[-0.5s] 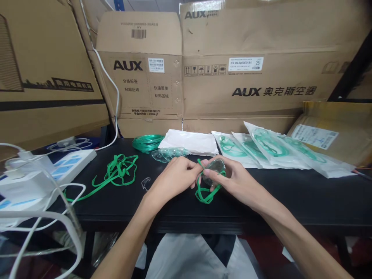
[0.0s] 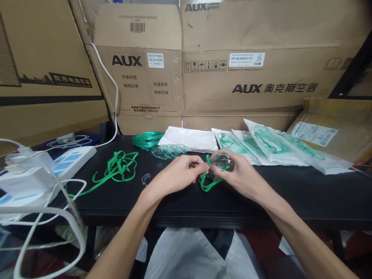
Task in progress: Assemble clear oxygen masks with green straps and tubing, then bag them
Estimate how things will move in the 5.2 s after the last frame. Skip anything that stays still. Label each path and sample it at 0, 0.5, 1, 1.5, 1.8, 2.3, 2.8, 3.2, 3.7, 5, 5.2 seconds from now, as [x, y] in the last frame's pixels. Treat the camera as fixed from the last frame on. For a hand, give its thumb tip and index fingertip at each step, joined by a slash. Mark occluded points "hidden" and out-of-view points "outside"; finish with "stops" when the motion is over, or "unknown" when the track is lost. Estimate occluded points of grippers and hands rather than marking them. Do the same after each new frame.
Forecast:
clear oxygen mask: [220, 164] [228, 159] [219, 160] [223, 159] [246, 151] [219, 175] [220, 176] [220, 176] [220, 176] [212, 158] [214, 158]
green elastic strap: [206, 182] [212, 185] [213, 191] [212, 192] [200, 183] [195, 175] [199, 172] [202, 169] [208, 160] hidden hidden
left hand: [209, 166]/[204, 178] [207, 169]/[207, 174] [226, 174]/[222, 177] [217, 172]/[215, 177] [210, 171]/[205, 175] [206, 158]/[203, 165] [208, 152]/[207, 160] [192, 153]/[195, 141] [204, 168]/[205, 173] [203, 152]/[201, 168] [206, 151]/[206, 165]
right hand: [212, 166]/[211, 162] [221, 155]/[222, 156] [217, 160]/[209, 157] [221, 161]/[217, 154] [238, 151]/[236, 149] [213, 177]/[211, 163] [208, 177]/[201, 173] [214, 171]/[210, 169] [226, 159]/[225, 159] [210, 166]/[206, 148] [209, 164]/[206, 148]

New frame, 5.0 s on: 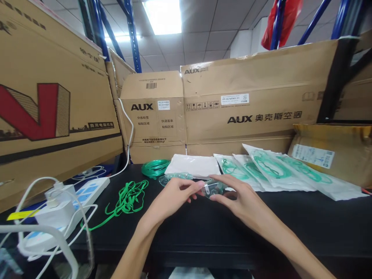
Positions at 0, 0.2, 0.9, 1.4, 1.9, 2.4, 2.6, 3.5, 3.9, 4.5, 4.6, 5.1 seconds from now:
clear oxygen mask: [213, 188] [214, 188] [212, 190] [213, 193] [218, 191] [219, 191] [218, 191] [221, 197] [220, 195] [221, 199] [218, 205] [216, 207]
metal nose clip: [206, 189] [207, 188] [208, 186] [208, 187] [215, 185] [215, 183] [214, 183] [213, 190] [210, 190] [206, 187] [203, 187] [162, 210]
left hand: [205, 183]/[205, 197] [207, 182]/[208, 194] [208, 181]/[212, 189] [209, 187]/[214, 183] [214, 182]/[210, 182] [217, 189]/[217, 190] [216, 188]/[216, 190] [219, 198]/[221, 183] [217, 199]/[218, 183] [212, 195]/[213, 184] [208, 192]/[209, 187] [169, 216]/[170, 204]
right hand: [213, 196]/[208, 178] [212, 194]/[208, 178] [212, 185]/[207, 179] [214, 187]/[208, 178] [216, 182]/[210, 173] [217, 182]/[212, 174] [216, 184]/[211, 173] [217, 186]/[210, 180] [218, 197]/[214, 181] [219, 203]/[213, 191] [219, 209]/[213, 195] [220, 212]/[212, 196]

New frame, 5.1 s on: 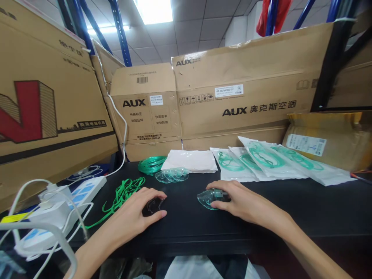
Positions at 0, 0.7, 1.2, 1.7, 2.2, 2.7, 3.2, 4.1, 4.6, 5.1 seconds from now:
clear oxygen mask: [210, 199] [210, 199] [205, 185] [183, 169] [181, 174] [181, 174] [180, 176] hidden hidden hidden
metal nose clip: [159, 205] [152, 206] [158, 205] [157, 206] [157, 206] [157, 206] [157, 206] hidden hidden hidden
white and clear packaging bag: [314, 166] [314, 166] [314, 166] [314, 166] [314, 166] [314, 166] [314, 166] [271, 159] [254, 157] [210, 186]
coiled green tubing: [303, 160] [303, 160] [303, 160] [303, 160] [303, 160] [303, 160] [303, 160] [266, 155] [252, 153] [205, 182]
left hand: [166, 210]/[166, 199] [151, 213]/[154, 196] [159, 205]/[159, 194] [176, 174]/[178, 169] [173, 174]/[177, 166] [172, 174]/[176, 166] [217, 214]/[222, 204] [240, 226]/[240, 216] [216, 190]/[214, 179] [183, 167]/[183, 183]
right hand: [215, 203]/[207, 189] [213, 204]/[207, 189] [206, 189]/[204, 177] [187, 172]/[186, 163] [189, 175]/[184, 169] [189, 178]/[181, 166] [284, 171]/[297, 188] unknown

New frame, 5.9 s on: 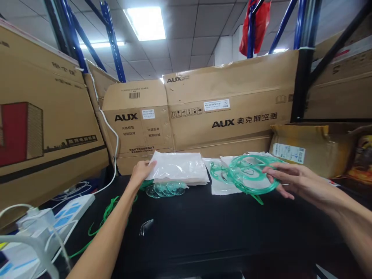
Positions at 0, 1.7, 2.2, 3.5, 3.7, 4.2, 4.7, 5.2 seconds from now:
white and clear packaging bag: [179, 167] [191, 171] [188, 171] [183, 174] stops
coiled green tubing: [253, 174] [229, 218] [224, 218] [225, 235] [225, 233] [221, 229] [225, 230] [225, 225]
clear oxygen mask: [239, 172] [207, 216] [207, 214] [201, 221] [201, 224] [202, 215] [196, 232] [190, 233]
green elastic strap: [256, 197] [201, 220] [201, 219] [201, 231] [202, 233] [203, 227] [203, 222] [202, 232]
left hand: [156, 161]/[153, 165] [191, 182]/[181, 173] [192, 167]/[185, 164] [216, 200]/[215, 213] [219, 206]/[214, 218] [210, 219]/[200, 218] [199, 210]/[195, 210] [204, 209]/[202, 208]
right hand: [269, 173]/[269, 178] [222, 198]/[213, 197] [217, 208]/[211, 205] [216, 202]/[211, 202] [218, 204]/[211, 206] [219, 201]/[213, 212] [221, 205]/[209, 200] [244, 209]/[245, 211]

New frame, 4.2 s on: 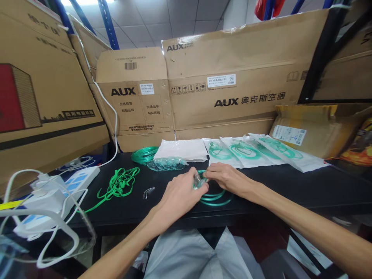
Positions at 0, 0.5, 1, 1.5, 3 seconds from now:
coiled green tubing: [215, 191] [220, 190] [220, 190] [219, 190] [167, 133]
clear oxygen mask: [198, 182] [192, 194] [187, 195] stops
left hand: [206, 186]/[197, 186] [196, 178]/[192, 180] [200, 180]/[199, 179] [211, 176]/[209, 174] [156, 131]/[158, 138]
right hand: [215, 173]/[208, 182] [216, 176]/[206, 172] [237, 181]/[237, 183] [221, 174]/[220, 176] [208, 156]/[206, 155]

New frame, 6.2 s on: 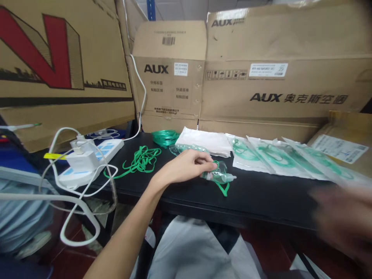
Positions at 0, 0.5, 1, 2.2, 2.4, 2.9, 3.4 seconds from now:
clear oxygen mask: [218, 173] [227, 167] [231, 166] [235, 165] [238, 166] [256, 173] [241, 187]
green elastic strap: [224, 189] [209, 186] [225, 183] [232, 185] [234, 185] [224, 171] [220, 175]
left hand: [217, 166]/[213, 175] [218, 152]/[210, 168] [224, 162]/[221, 166] [238, 177]/[237, 179] [240, 178]/[235, 183] [222, 168]/[217, 172] [222, 177]/[224, 163]

